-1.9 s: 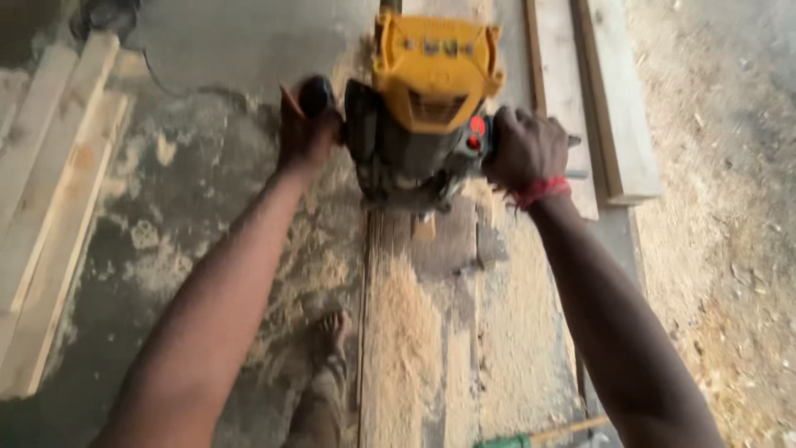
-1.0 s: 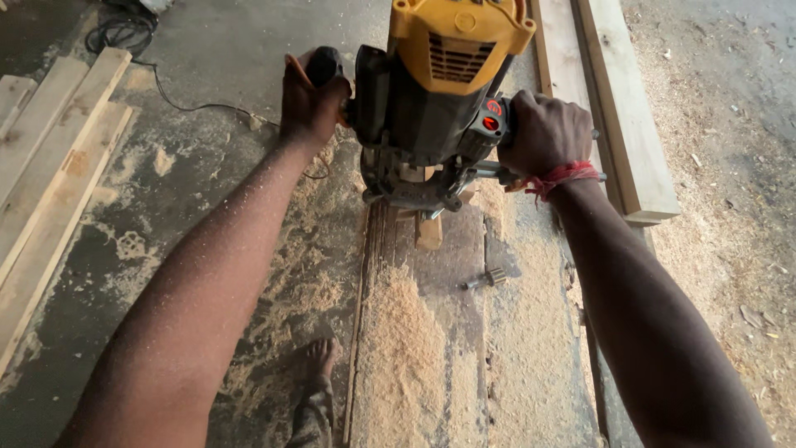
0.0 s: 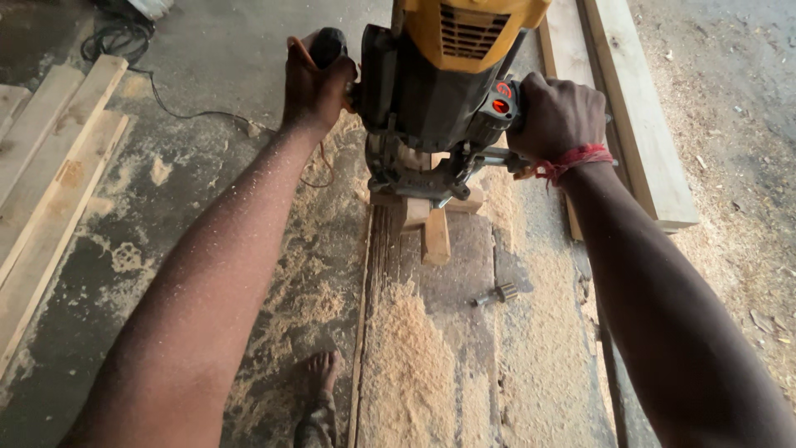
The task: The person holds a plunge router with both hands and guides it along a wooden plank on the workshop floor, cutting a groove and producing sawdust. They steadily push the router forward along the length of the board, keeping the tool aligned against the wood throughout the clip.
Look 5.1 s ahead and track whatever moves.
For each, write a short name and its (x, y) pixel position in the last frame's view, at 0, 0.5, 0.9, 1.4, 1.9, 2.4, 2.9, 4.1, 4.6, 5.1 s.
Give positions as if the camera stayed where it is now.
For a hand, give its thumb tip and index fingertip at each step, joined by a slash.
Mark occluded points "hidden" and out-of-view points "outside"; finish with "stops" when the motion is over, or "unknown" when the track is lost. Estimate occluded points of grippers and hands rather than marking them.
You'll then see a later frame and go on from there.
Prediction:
yellow and black plunge router: (439, 87) (443, 61) (439, 54) (443, 19) (451, 47) (437, 82) (421, 86) (417, 119) (409, 112) (399, 113)
left hand: (346, 57)/(337, 54) (355, 36)/(345, 29) (356, 28)/(334, 18) outside/(350, 7) (369, 7)/(356, 17) (358, 50)/(331, 47) (334, 48)/(323, 68) (315, 98)/(287, 72) (308, 89)/(273, 53) (298, 101)/(252, 63)
right hand: (513, 110)/(526, 98) (513, 83)/(521, 71) (508, 82)/(513, 69) (510, 55)/(520, 55) (510, 87)/(518, 89) (506, 115)/(510, 113) (490, 121)/(495, 109) (498, 140)/(510, 128) (485, 133)/(507, 120) (452, 130)/(492, 122)

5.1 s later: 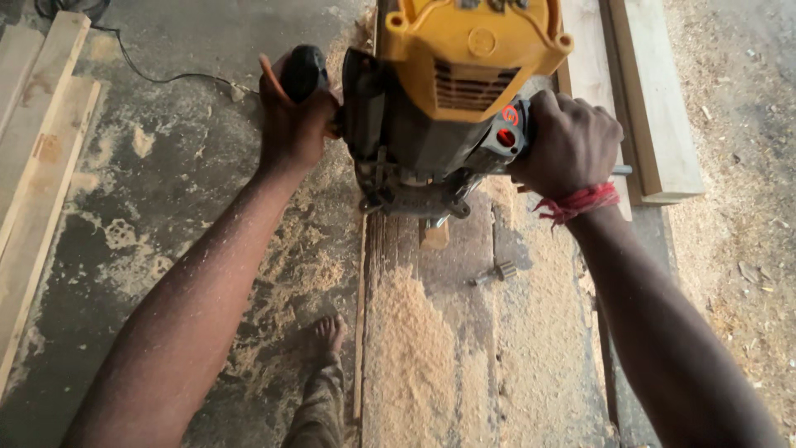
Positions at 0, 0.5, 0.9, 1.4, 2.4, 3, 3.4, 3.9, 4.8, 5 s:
yellow and black plunge router: (438, 109) (422, 115) (409, 104) (391, 72) (381, 70) (394, 86) (404, 94) (397, 80) stops
left hand: (327, 95)/(272, 49) (309, 105)/(281, 68) (295, 98)/(239, 48) (287, 65)/(235, 20) (285, 46)/(284, 43) (307, 66)/(304, 63) (320, 72)/(314, 68) (314, 61)/(309, 66) (319, 63)/(313, 58) (322, 65)/(317, 67)
right hand: (495, 129)/(540, 123) (467, 135)/(520, 119) (452, 125)/(507, 115) (439, 113)/(482, 90) (440, 85)/(474, 86) (458, 105)/(484, 99) (465, 105)/(481, 102) (455, 92)/(472, 91) (449, 95)/(459, 85) (455, 102)/(462, 88)

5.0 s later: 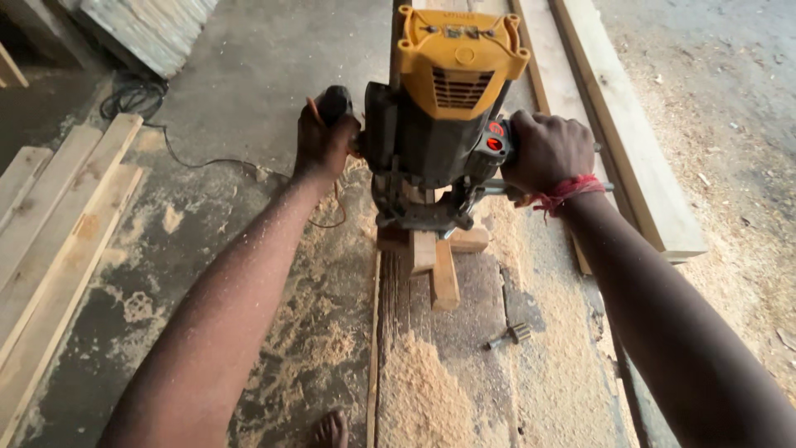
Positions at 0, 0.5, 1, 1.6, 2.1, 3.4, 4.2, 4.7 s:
yellow and black plunge router: (440, 127) (449, 88) (440, 92) (434, 149) (433, 176) (391, 35) (381, 36) (378, 30)
left hand: (355, 114)/(349, 119) (368, 72)/(366, 88) (373, 70)/(372, 87) (372, 113)/(358, 121) (367, 168)/(360, 175) (324, 24)/(318, 30) (310, 25)/(303, 28) (306, 15)/(297, 18)
right hand: (508, 150)/(516, 134) (525, 123)/(530, 128) (515, 129)/(516, 128) (498, 161)/(500, 153) (489, 185)/(495, 187) (447, 59)/(451, 53) (442, 65)/(448, 59) (437, 61)/(441, 49)

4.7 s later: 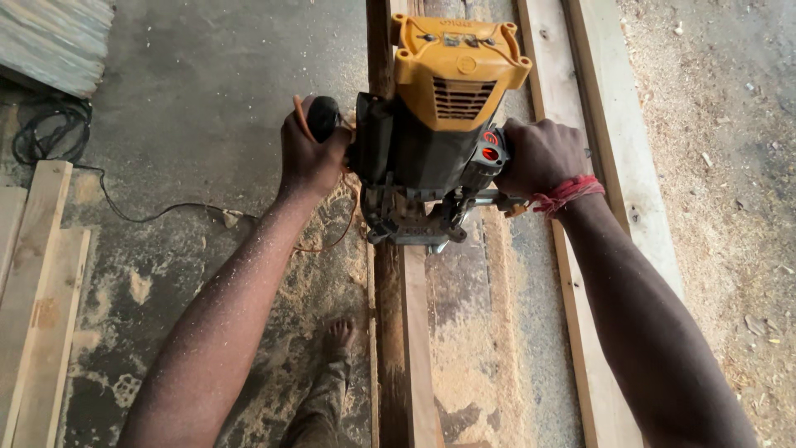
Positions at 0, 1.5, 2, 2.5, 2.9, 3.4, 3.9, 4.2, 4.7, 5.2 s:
yellow and black plunge router: (433, 137) (426, 119) (417, 104) (421, 105) (424, 115) (425, 121) (422, 113) (421, 108) (422, 101) (418, 96)
left hand: (343, 128)/(333, 134) (337, 109)/(330, 111) (331, 103)/(321, 94) (335, 99)/(328, 101) (336, 111)/(332, 108) (339, 115)/(333, 116) (338, 109)/(331, 110) (337, 102)/(330, 103) (338, 95)/(333, 89) (335, 90)/(328, 88)
right hand: (502, 166)/(507, 148) (487, 150)/(499, 127) (491, 134)/(499, 123) (491, 131)/(500, 117) (494, 139)/(500, 122) (497, 147)/(503, 127) (491, 134)/(499, 120) (491, 129)/(500, 113) (491, 123)/(499, 106) (487, 115)/(496, 99)

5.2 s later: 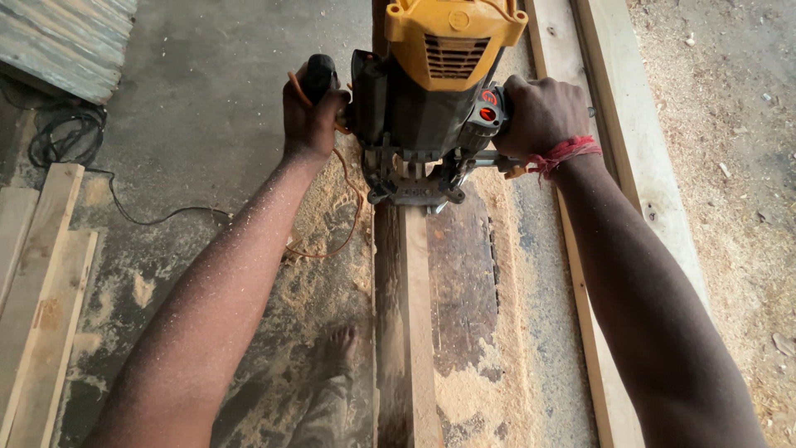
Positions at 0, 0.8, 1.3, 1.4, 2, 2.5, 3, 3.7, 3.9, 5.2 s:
yellow and black plunge router: (428, 101) (426, 98) (422, 100) (422, 100) (421, 100) (420, 70) (425, 107) (425, 131) (429, 116) (427, 146)
left hand: (342, 95)/(335, 93) (338, 92)/(333, 91) (334, 93)/(328, 94) (335, 95)/(327, 96) (333, 92)/(327, 91) (332, 50)/(334, 62) (336, 88)/(341, 106) (332, 122)/(331, 140) (337, 105)/(337, 123) (334, 138)/(324, 149)
right hand: (500, 121)/(510, 104) (498, 120)/(506, 101) (496, 122)/(504, 104) (496, 122)/(502, 102) (494, 123)/(503, 102) (490, 100)/(500, 92) (496, 139)/(506, 133) (510, 158)/(511, 150) (502, 150)/(509, 142) (494, 183)/(508, 157)

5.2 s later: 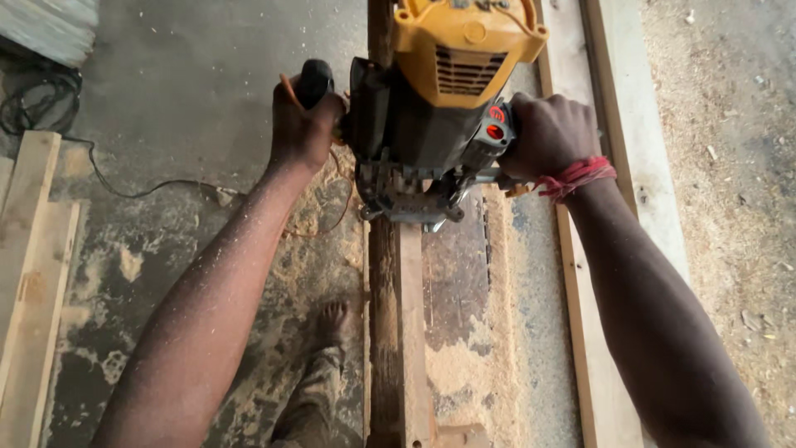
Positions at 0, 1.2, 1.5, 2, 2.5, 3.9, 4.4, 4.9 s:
yellow and black plunge router: (433, 112) (428, 116) (425, 117) (420, 115) (424, 86) (418, 72) (420, 56) (419, 39)
left hand: (336, 100)/(326, 112) (333, 105)/(331, 112) (328, 112)/(325, 105) (325, 115)/(315, 98) (327, 79)/(323, 71) (321, 63)/(320, 60) (325, 44)/(324, 43) (326, 26)/(324, 27)
right hand: (499, 153)/(515, 126) (492, 147)/(510, 121) (488, 146)/(511, 124) (474, 139)/(505, 115) (486, 115)/(510, 88) (494, 102)/(503, 79) (494, 81)/(503, 59) (495, 68)/(504, 47)

